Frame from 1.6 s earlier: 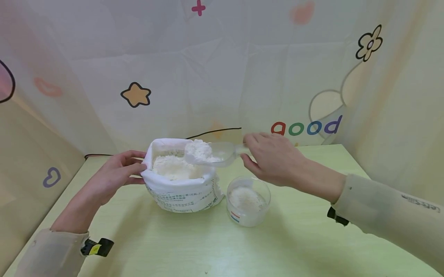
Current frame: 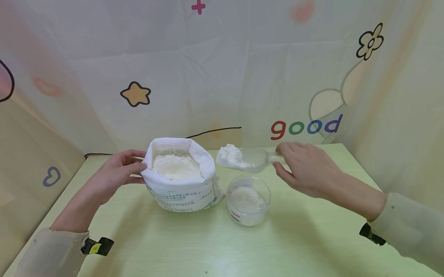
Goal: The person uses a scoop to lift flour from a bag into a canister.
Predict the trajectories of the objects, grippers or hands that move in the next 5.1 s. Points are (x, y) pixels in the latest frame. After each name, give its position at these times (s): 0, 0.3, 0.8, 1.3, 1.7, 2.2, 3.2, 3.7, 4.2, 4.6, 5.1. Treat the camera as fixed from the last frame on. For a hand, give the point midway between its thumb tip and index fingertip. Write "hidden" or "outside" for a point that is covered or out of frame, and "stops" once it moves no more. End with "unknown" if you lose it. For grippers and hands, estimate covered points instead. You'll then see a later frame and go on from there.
clear plastic scoop: (255, 159) (258, 162) (261, 165) (266, 170) (271, 176) (274, 179) (276, 183) (277, 181) (276, 182) (276, 182) (277, 185)
right hand: (276, 159) (280, 161) (282, 165) (287, 169) (293, 174) (295, 175) (295, 178) stops

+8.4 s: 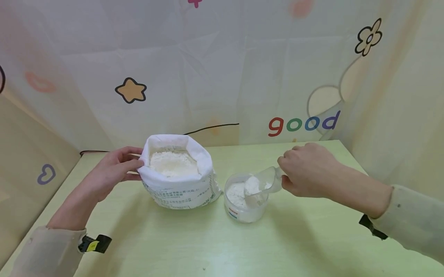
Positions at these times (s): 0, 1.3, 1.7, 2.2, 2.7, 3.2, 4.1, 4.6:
clear plastic scoop: (268, 182) (267, 186) (264, 185) (267, 184) (266, 183) (265, 183) (263, 168) (263, 159)
right hand: (287, 175) (286, 176) (284, 175) (286, 175) (287, 173) (285, 173) (288, 163) (290, 156)

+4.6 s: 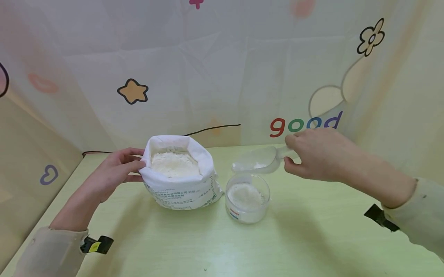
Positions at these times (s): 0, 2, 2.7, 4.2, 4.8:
clear plastic scoop: (264, 160) (219, 152) (208, 158) (190, 163) (186, 162)
right hand: (292, 157) (248, 149) (238, 154) (214, 159) (208, 157)

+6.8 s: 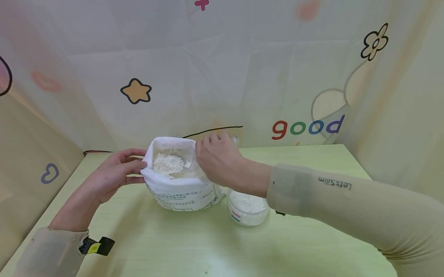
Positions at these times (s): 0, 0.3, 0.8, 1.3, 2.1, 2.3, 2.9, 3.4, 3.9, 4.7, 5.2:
clear plastic scoop: (187, 160) (187, 160) (188, 159) (190, 158) (194, 159) (195, 159) (199, 158) (203, 156) (206, 154) (219, 151) (230, 152)
right hand: (213, 154) (214, 157) (216, 156) (218, 157) (222, 155) (222, 154) (225, 152) (232, 153) (232, 151) (245, 149) (256, 151)

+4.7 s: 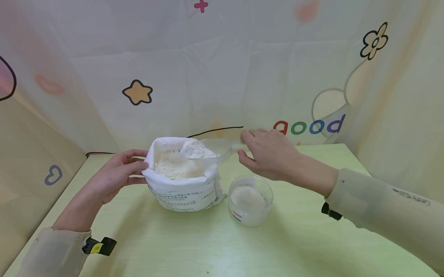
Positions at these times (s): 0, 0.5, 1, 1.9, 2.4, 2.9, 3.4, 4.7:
clear plastic scoop: (219, 151) (230, 151) (239, 154) (260, 163) (267, 169) (273, 175) (275, 180) (280, 183)
right hand: (245, 148) (256, 150) (265, 153) (284, 165) (289, 171) (294, 176) (296, 179) (301, 178)

